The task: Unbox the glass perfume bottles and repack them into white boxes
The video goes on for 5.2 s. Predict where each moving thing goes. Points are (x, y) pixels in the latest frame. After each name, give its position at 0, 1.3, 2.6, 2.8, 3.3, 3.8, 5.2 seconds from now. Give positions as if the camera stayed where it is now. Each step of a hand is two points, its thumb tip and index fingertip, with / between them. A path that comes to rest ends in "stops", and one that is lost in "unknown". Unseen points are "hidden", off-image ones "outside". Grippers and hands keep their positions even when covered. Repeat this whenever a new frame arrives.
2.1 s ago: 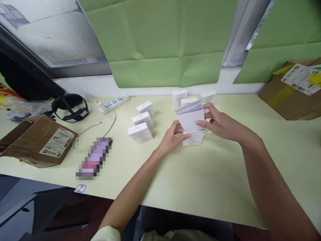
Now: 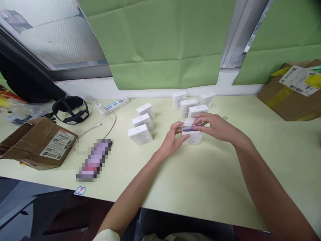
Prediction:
left hand: (189, 137)/(185, 125) (187, 137)/(190, 134) (186, 136)/(189, 130) (187, 136)/(189, 130) (189, 138)/(192, 132) (188, 137)/(191, 133) (189, 136)/(188, 128)
right hand: (194, 126)/(193, 129) (194, 124)/(195, 129) (197, 123)/(195, 124) (197, 122)/(196, 117) (198, 126)/(192, 125) (197, 126)/(192, 127) (197, 130)/(193, 121)

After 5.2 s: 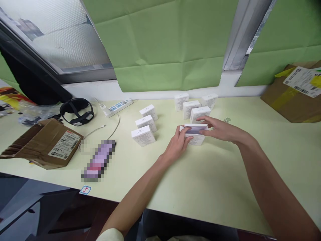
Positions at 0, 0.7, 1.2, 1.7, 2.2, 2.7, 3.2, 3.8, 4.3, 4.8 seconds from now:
round glass perfume bottle: hidden (221, 128) (223, 125) (198, 124) (192, 125) (191, 126) (190, 126) (193, 128) (193, 130) (191, 132)
left hand: (192, 138)/(191, 129) (190, 137)/(190, 127) (192, 138)/(190, 134) (192, 138)/(189, 130) (192, 137)/(187, 124) (192, 137)/(187, 124) (192, 137)/(186, 123) (191, 135)/(189, 127) stops
right hand: (200, 131)/(195, 122) (225, 128)/(227, 125) (227, 125)/(230, 125) (207, 127)/(200, 119) (202, 128)/(197, 122) (200, 128)/(195, 123) (198, 127)/(194, 125) (198, 130)/(199, 130) (194, 133)/(193, 131) (193, 129)/(194, 135)

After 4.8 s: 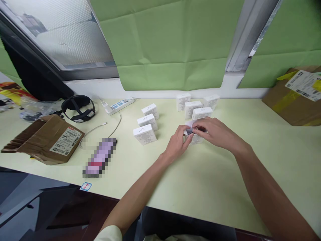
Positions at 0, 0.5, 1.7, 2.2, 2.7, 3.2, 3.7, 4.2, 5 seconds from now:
left hand: (193, 136)/(191, 129) (191, 136)/(186, 125) (191, 135)/(190, 126) (191, 135)/(191, 132) (188, 131)/(186, 131) (189, 133)/(192, 131) (191, 139)/(198, 131) stops
right hand: (195, 128)/(196, 135) (209, 119)/(205, 118) (202, 125)/(200, 126) (203, 122)/(196, 124) (200, 129)/(195, 127) (200, 131)/(195, 127) (203, 128)/(195, 126) (202, 128)/(195, 124) (200, 130)/(193, 126)

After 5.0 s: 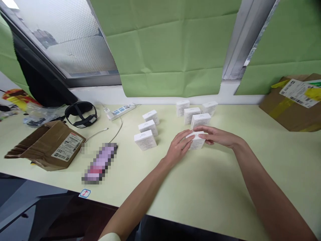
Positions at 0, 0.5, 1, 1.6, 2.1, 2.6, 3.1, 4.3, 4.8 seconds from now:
white printed perfume box: (197, 141) (194, 140) (226, 135) (205, 134) (204, 134) (204, 134) (204, 134) (204, 134) (208, 152)
white printed perfume box: (145, 140) (145, 140) (145, 140) (166, 133) stops
white printed perfume box: (148, 127) (148, 127) (148, 127) (168, 123) stops
white printed perfume box: (150, 116) (150, 116) (150, 116) (150, 116) (150, 117) (167, 113) stops
left hand: (191, 144)/(197, 136) (185, 140)/(185, 126) (148, 146)/(137, 126) (172, 135)/(162, 121) (147, 120)/(141, 114) (165, 117)/(165, 111) (154, 123)/(156, 119) (154, 125)/(152, 121) (201, 147)/(202, 137)
right hand: (199, 136)/(192, 131) (200, 145)/(196, 135) (232, 140)/(229, 134) (210, 138)/(207, 131) (222, 105)/(221, 100) (213, 109)/(211, 105) (233, 134)/(233, 132) (214, 141)/(216, 131) (211, 143)/(205, 141)

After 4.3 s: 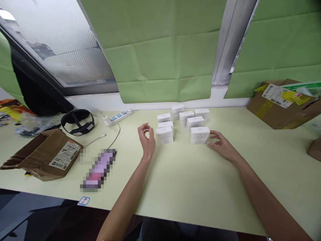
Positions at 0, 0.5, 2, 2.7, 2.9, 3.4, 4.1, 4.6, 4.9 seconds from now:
white printed perfume box: (199, 135) (204, 152) (206, 149) (205, 148) (204, 150) (205, 151) (240, 138) (219, 118) (219, 118)
white cardboard inner sleeve: hidden hidden hidden hidden (195, 151) (192, 153) (202, 148) (202, 146) (199, 144)
left hand: (152, 129)/(150, 125) (197, 148)/(197, 138) (196, 158)/(195, 139) (191, 156)/(194, 158) (192, 152)/(196, 153) (196, 161)/(198, 146) (191, 159)/(191, 145) (194, 154)/(193, 149) (195, 152)/(194, 149)
right hand: (209, 142)/(209, 132) (205, 143)/(200, 142) (207, 160)/(203, 140) (205, 159)/(202, 140) (204, 160)/(200, 142) (205, 161)/(200, 143) (234, 144)/(245, 127) (209, 139)/(213, 137) (201, 159)/(198, 142)

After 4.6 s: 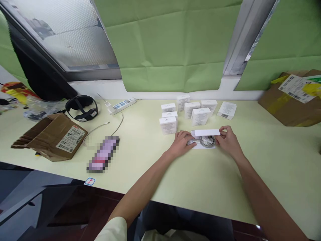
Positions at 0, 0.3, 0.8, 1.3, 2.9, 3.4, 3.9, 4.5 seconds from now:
white printed perfume box: (227, 110) (227, 110) (227, 110) (227, 110) (227, 110) (226, 110) (237, 102) (214, 129)
white cardboard inner sleeve: (206, 139) (203, 136) (205, 136) (213, 128) (219, 133) (227, 127) (226, 124) (226, 124)
round glass perfume bottle: (207, 141) (206, 140) (215, 143) (248, 133) (260, 126) (259, 123) stops
left hand: (197, 145)/(195, 141) (198, 144)/(197, 141) (206, 145)/(203, 149) (215, 129)/(212, 122) (214, 141)/(215, 131) (219, 134)/(222, 126) (222, 138)/(215, 127) (204, 140)/(200, 132)
right hand: (214, 132)/(218, 130) (204, 151)/(202, 134) (212, 151)/(207, 138) (251, 125)/(236, 125) (248, 125)/(256, 122) (221, 106)/(232, 102) (237, 105)/(230, 105) (211, 131)/(208, 125)

